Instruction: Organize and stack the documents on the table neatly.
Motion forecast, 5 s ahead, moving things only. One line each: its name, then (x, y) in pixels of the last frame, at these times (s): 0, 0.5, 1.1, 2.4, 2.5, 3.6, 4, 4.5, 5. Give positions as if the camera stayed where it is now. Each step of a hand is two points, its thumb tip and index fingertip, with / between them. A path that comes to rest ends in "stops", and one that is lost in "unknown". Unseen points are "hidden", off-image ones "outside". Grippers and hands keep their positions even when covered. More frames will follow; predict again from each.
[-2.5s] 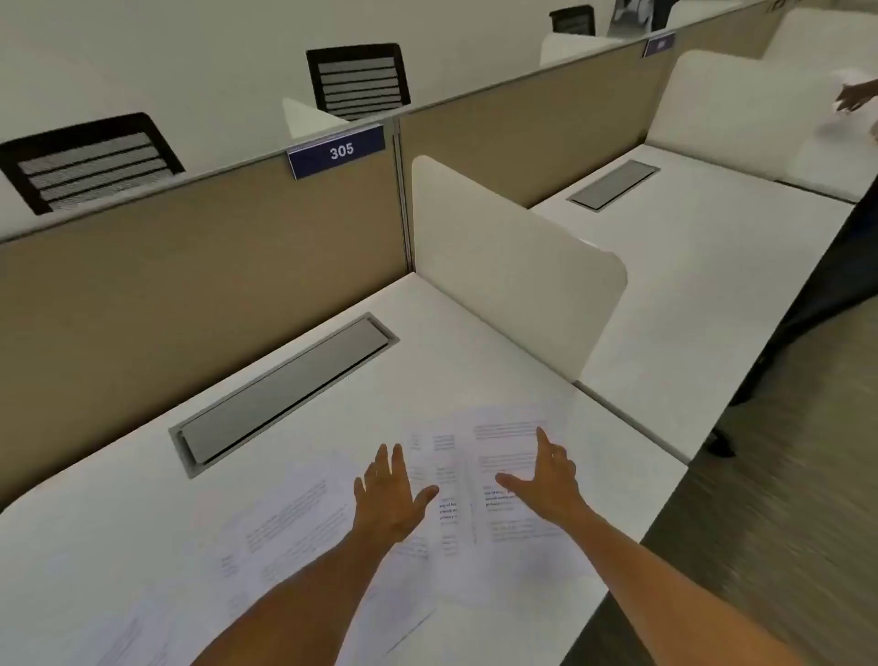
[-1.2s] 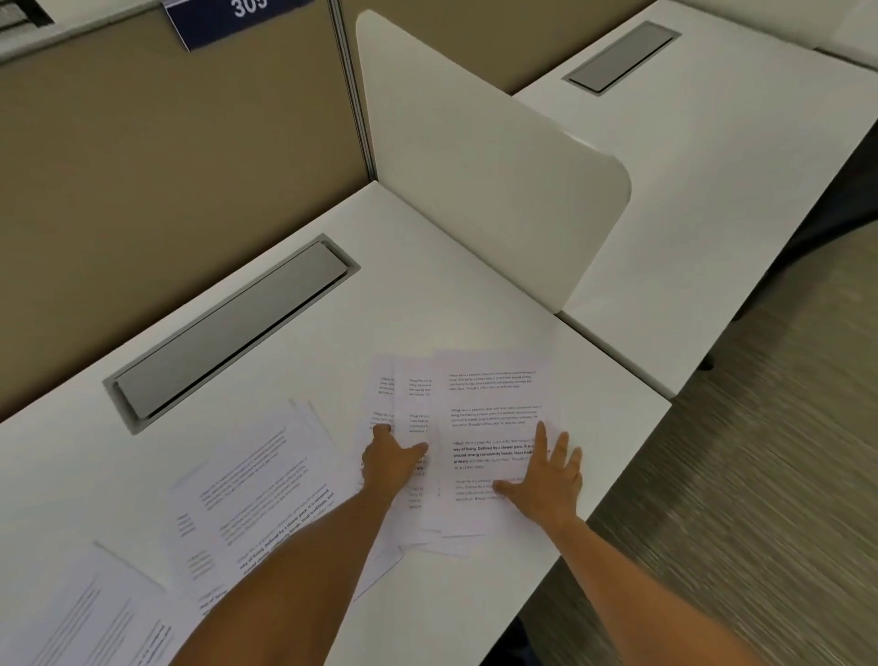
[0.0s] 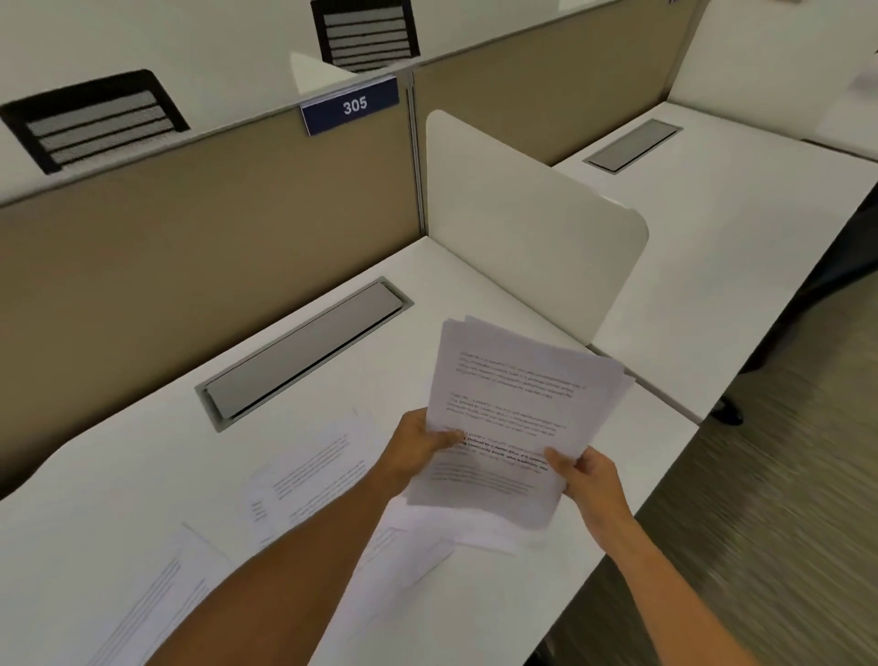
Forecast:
stack of printed paper documents: (508, 423) (469, 454) (459, 458) (389, 468) (364, 487) (335, 520) (326, 525) (331, 537) (286, 547)
left hand: (463, 437)/(463, 416) (436, 442)/(441, 435) (436, 440)/(428, 429) (356, 472)/(349, 456) (327, 492)/(314, 476) (285, 518)/(259, 525) (284, 514)/(243, 531) (296, 523)/(289, 512) (243, 549)/(241, 525)
right hand: (546, 454)/(545, 439) (486, 460)/(483, 441) (481, 464)/(492, 449) (428, 467)/(428, 445) (403, 475)/(402, 452) (362, 498)/(388, 467) (356, 497)/(381, 464) (354, 488)/(380, 479) (332, 504)/(331, 493)

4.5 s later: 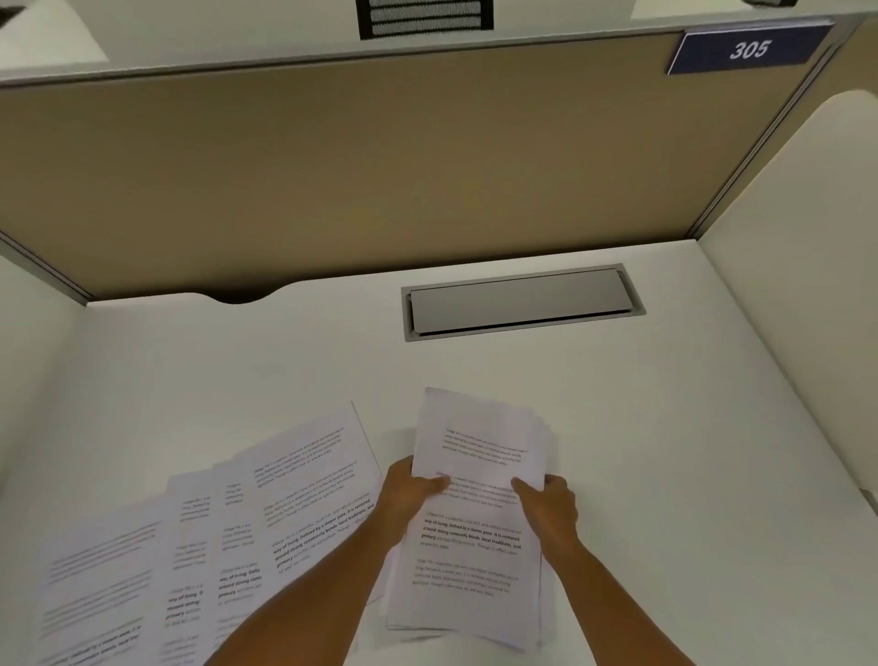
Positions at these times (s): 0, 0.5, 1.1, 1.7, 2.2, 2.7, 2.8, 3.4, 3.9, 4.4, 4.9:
stack of printed paper documents: (475, 515) (459, 517) (345, 560) (326, 530) (322, 530) (308, 554) (289, 566) (244, 587) (261, 580) (263, 577) (228, 597)
left hand: (452, 482)/(446, 463) (429, 504)/(425, 469) (286, 561)/(283, 540) (269, 538)/(252, 530) (271, 540)/(272, 521) (268, 554)/(259, 531) (247, 563)/(238, 539) (193, 574)/(200, 551) (209, 574)/(202, 550) (212, 571)/(214, 546) (190, 581)/(193, 557)
right hand: (512, 480)/(534, 483) (511, 505)/(503, 484) (381, 530)/(371, 509) (361, 502)/(362, 488) (353, 493)/(361, 474) (344, 531)/(344, 509) (327, 546)/(322, 528) (274, 565)/(274, 543) (299, 569)/(323, 535) (301, 560)/(335, 522) (262, 579)/(278, 549)

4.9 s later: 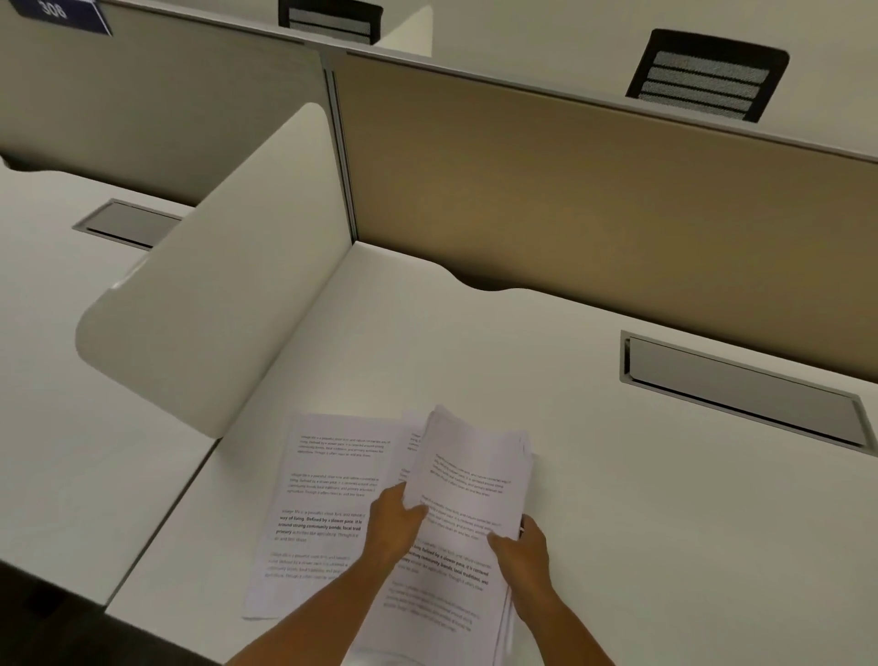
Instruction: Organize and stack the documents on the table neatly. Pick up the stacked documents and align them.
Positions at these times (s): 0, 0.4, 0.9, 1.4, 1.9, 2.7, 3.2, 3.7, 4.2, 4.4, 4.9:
stack of printed paper documents: (451, 536) (424, 522) (431, 520) (434, 518) (432, 531) (345, 525) (346, 526) (344, 533) (360, 531) (386, 512) (579, 524)
left hand: (425, 506)/(424, 487) (392, 488)/(391, 473) (403, 489)/(387, 479) (408, 490)/(387, 479) (408, 511)/(385, 483) (304, 500)/(304, 489) (305, 498)/(295, 488) (306, 504)/(291, 493) (320, 507)/(321, 487) (341, 503)/(350, 477) (519, 517)/(518, 484)
right hand: (487, 535)/(498, 515) (460, 518)/(462, 497) (470, 523)/(488, 506) (472, 518)/(485, 499) (465, 525)/(470, 507) (393, 512)/(388, 501) (384, 506)/(409, 481) (379, 509)/(405, 489) (395, 508)/(408, 491) (429, 508)/(439, 479) (630, 538)/(633, 494)

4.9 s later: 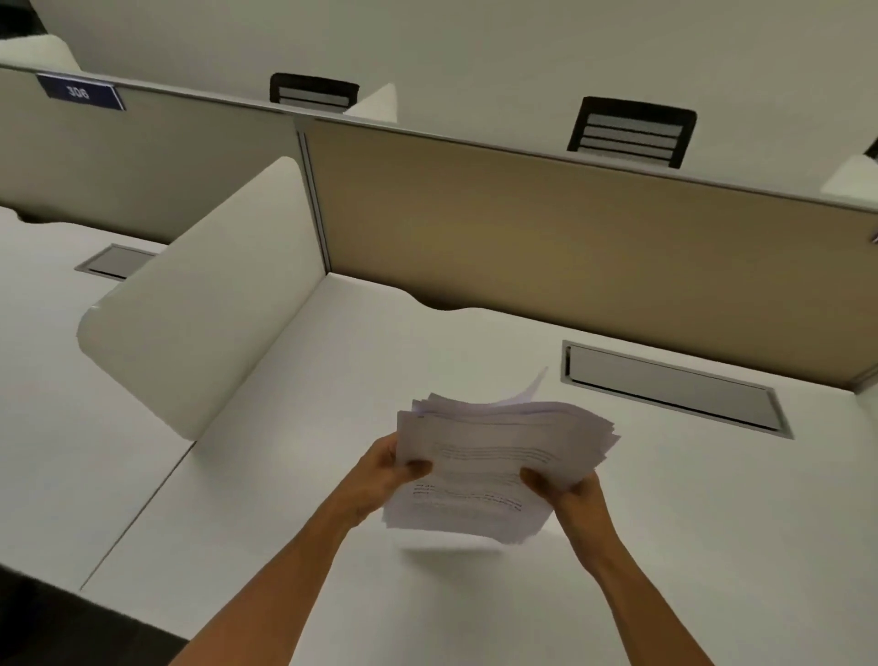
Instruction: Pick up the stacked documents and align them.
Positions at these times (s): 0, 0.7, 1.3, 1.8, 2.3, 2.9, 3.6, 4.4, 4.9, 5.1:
stack of printed paper documents: (487, 467) (548, 500) (533, 498) (540, 494) (541, 501) (544, 502) (548, 503) (551, 482) (582, 525) (564, 523)
left hand: (437, 462)/(440, 441) (506, 495)/(500, 457) (489, 477)/(483, 452) (500, 466)/(489, 439) (496, 484)/(489, 460) (515, 506)/(502, 467) (507, 498)/(508, 473) (486, 446)/(492, 437) (534, 466)/(540, 473) (510, 471)/(513, 468)
right hand: (526, 474)/(532, 442) (582, 505)/(586, 476) (578, 505)/(582, 478) (587, 500)/(595, 475) (594, 505)/(605, 470) (579, 519)/(586, 495) (588, 505)/(584, 494) (589, 490)/(585, 497) (582, 492)/(571, 489) (628, 522)/(625, 523)

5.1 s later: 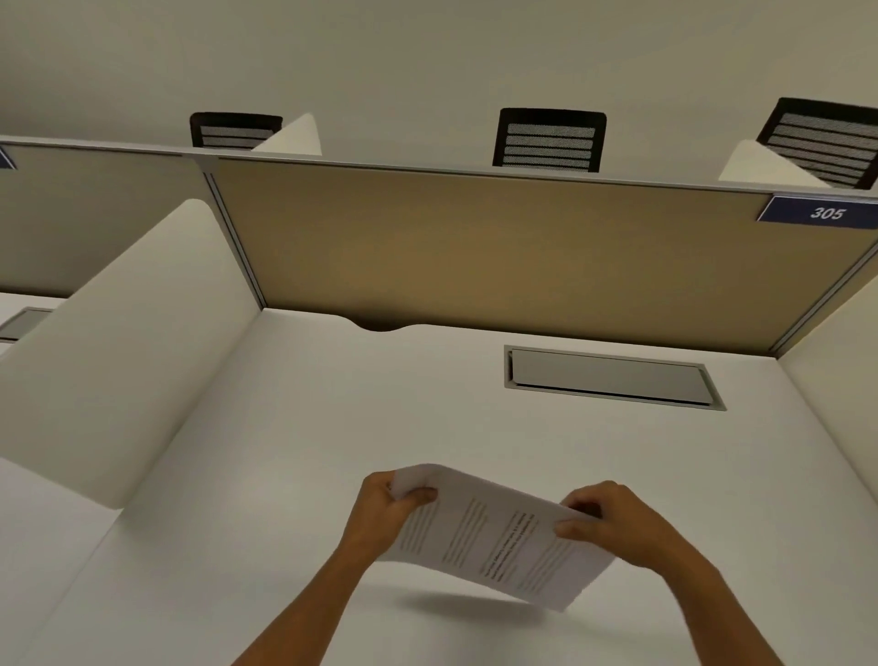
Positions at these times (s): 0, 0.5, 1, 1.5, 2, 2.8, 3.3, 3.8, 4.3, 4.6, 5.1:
stack of printed paper documents: (491, 536) (481, 526) (476, 532) (475, 547) (478, 542) (477, 536) (480, 540) (484, 541) (480, 545) (498, 527) (513, 529)
left hand: (435, 491)/(437, 487) (414, 497)/(413, 492) (411, 532)/(415, 520) (401, 534)/(408, 518) (403, 530)/(412, 519) (398, 532)/(410, 520) (397, 535)/(408, 518) (401, 536)/(414, 518) (399, 528)/(404, 518) (422, 518)/(432, 518) (494, 484)/(508, 487)
right hand: (552, 524)/(550, 526) (546, 537)/(543, 527) (533, 549)/(535, 533) (537, 557)/(537, 540) (544, 551)/(545, 536) (550, 539)/(543, 524) (556, 549)/(554, 536) (561, 549)/(554, 535) (559, 548)/(554, 546) (567, 506)/(553, 509) (545, 483)/(531, 483)

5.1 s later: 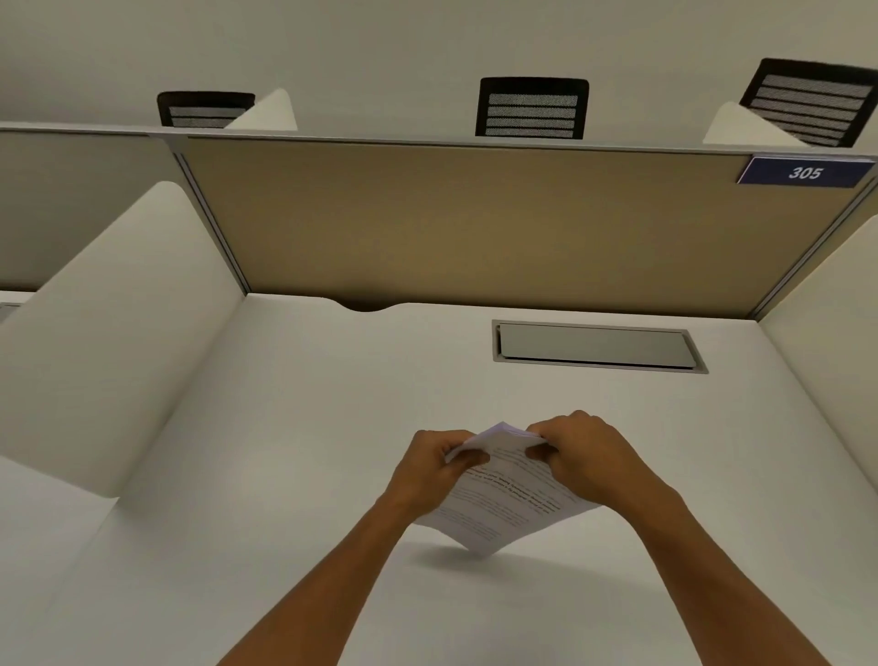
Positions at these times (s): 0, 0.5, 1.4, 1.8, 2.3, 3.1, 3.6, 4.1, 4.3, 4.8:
stack of printed paper documents: (502, 492) (486, 472) (479, 480) (479, 483) (480, 484) (477, 470) (504, 498) (513, 510) (505, 509) (474, 484)
left hand: (482, 450)/(496, 452) (438, 434)/(448, 439) (430, 460)/(440, 447) (427, 472)/(436, 457) (426, 479)/(437, 461) (402, 450)/(407, 429) (473, 461)/(487, 452) (480, 468)/(496, 454) (464, 459)/(481, 449) (408, 440)/(418, 436)
right hand: (532, 446)/(518, 448) (564, 458)/(553, 447) (529, 467)/(524, 461) (530, 476)/(522, 471) (527, 483)/(520, 478) (522, 465)/(512, 470) (524, 472)/(513, 475) (521, 481)/(508, 478) (512, 476)/(502, 476) (570, 486)/(575, 505)

